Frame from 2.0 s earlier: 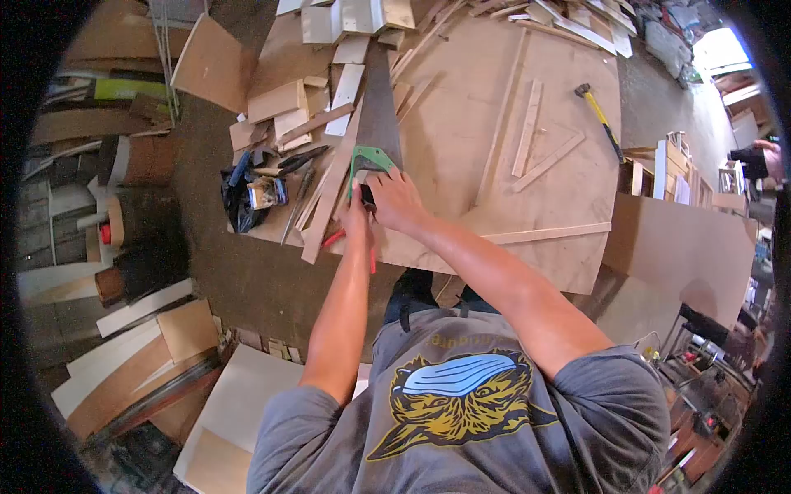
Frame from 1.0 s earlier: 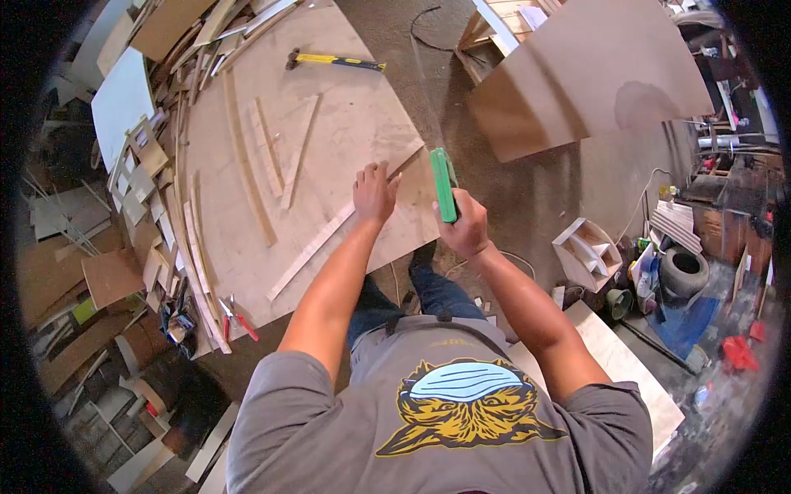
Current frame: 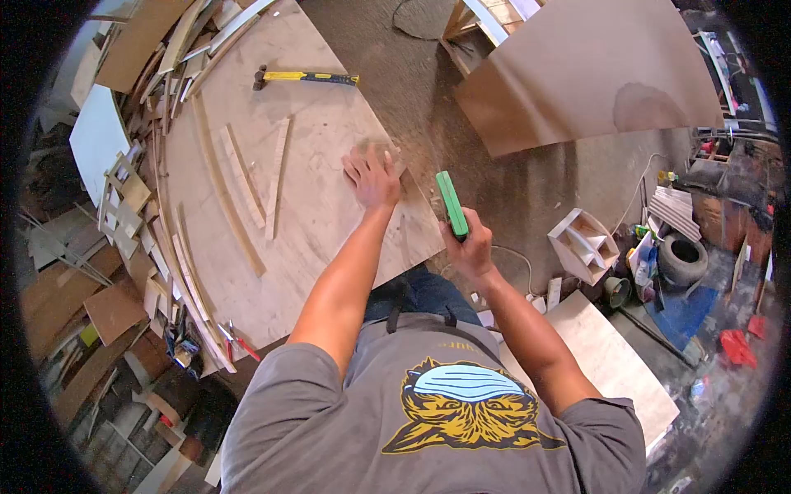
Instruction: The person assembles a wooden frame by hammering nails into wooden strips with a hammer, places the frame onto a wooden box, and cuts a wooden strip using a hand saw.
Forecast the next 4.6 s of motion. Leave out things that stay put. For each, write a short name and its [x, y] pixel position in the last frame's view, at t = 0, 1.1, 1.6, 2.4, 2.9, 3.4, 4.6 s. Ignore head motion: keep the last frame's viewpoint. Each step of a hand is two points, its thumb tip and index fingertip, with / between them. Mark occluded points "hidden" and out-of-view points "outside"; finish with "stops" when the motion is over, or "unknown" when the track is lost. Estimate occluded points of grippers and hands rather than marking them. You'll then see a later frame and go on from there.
hand saw with green handle: [440, 173] [434, 187] [437, 187] [438, 193] [435, 194] [433, 198] [426, 165]
left hand: [390, 157]/[370, 144] [393, 141]/[364, 132] [385, 140]/[360, 134] stops
right hand: [443, 224]/[454, 210] [439, 233]/[448, 222] [443, 235]/[451, 225] [441, 240]/[451, 231] [438, 239]/[447, 228] [433, 245]/[443, 236] [430, 209]/[436, 203]

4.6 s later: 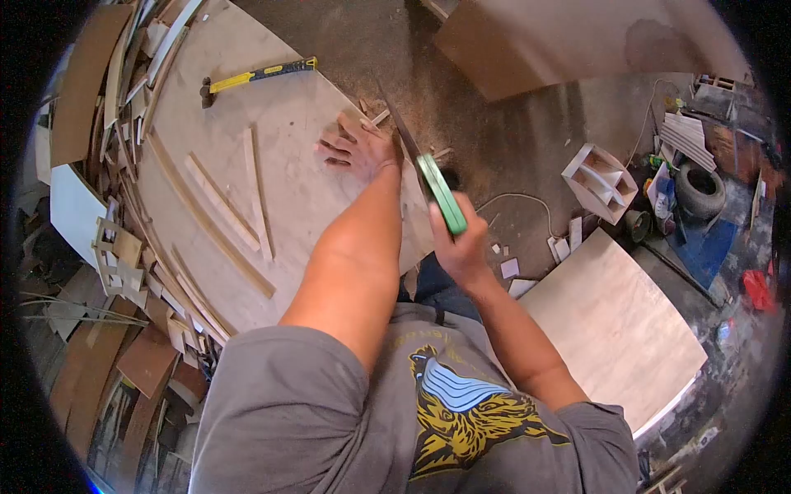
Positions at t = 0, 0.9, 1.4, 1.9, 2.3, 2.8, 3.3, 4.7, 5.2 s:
hand saw with green handle: [419, 157] [419, 166] [420, 162] [414, 153] [420, 162] [424, 171] [415, 148] [472, 229] [479, 296]
long wooden strip: hidden hidden hidden hidden hidden hidden hidden [365, 225] [340, 243]
left hand: [367, 125]/[339, 118] [365, 122]/[338, 114] [366, 122]/[337, 115] [367, 125]/[338, 116] [365, 121]/[337, 114] [365, 122]/[338, 114] [367, 124]/[338, 115] [360, 269]/[342, 266] [345, 251]/[335, 245]
right hand: [433, 212]/[439, 201] [432, 216]/[439, 213] [429, 205]/[439, 204] [425, 202]/[431, 193] [430, 207]/[436, 200] [435, 219]/[442, 213] [424, 196]/[430, 184] [474, 285]/[485, 276] [474, 341]/[485, 335]

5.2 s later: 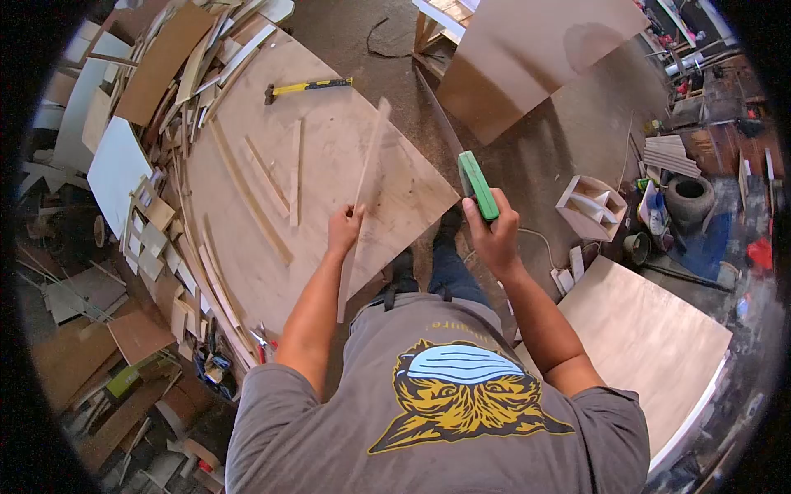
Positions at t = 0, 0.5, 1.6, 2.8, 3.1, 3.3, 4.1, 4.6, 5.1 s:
hand saw with green handle: [460, 151] [458, 156] [477, 118] [507, 119] [509, 120] [505, 137] [480, 161] [483, 178] [486, 186]
long wooden strip: [360, 204] [373, 172] [375, 223] [431, 163] [389, 166] [364, 157] [356, 148] stops
left hand: [363, 208]/[355, 209] [322, 148]/[317, 152] [370, 228]/[378, 238] [482, 195]/[491, 184] [434, 192]/[443, 184] [405, 179]/[412, 167] [422, 137]/[398, 130] stops
right hand: [466, 201]/[475, 199] [464, 206]/[475, 203] [489, 150]/[496, 145] [513, 142]/[518, 140] [517, 148]/[522, 148] [509, 159]/[514, 159] [503, 192]/[504, 186] [504, 210]/[507, 202] [508, 218]/[509, 208]

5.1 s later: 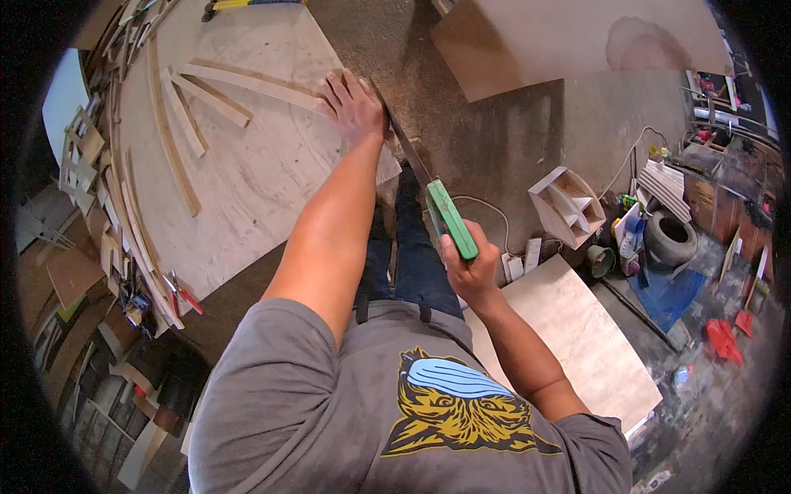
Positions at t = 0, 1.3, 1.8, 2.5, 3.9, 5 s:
hand saw with green handle: [428, 180] [428, 178] [429, 177] [420, 167] [411, 143] [422, 165]
right hand: [444, 236]/[452, 222] [445, 235]/[452, 219] [447, 230]/[452, 218] [436, 218]/[442, 204] [426, 189]/[433, 180] [426, 197]/[432, 193]

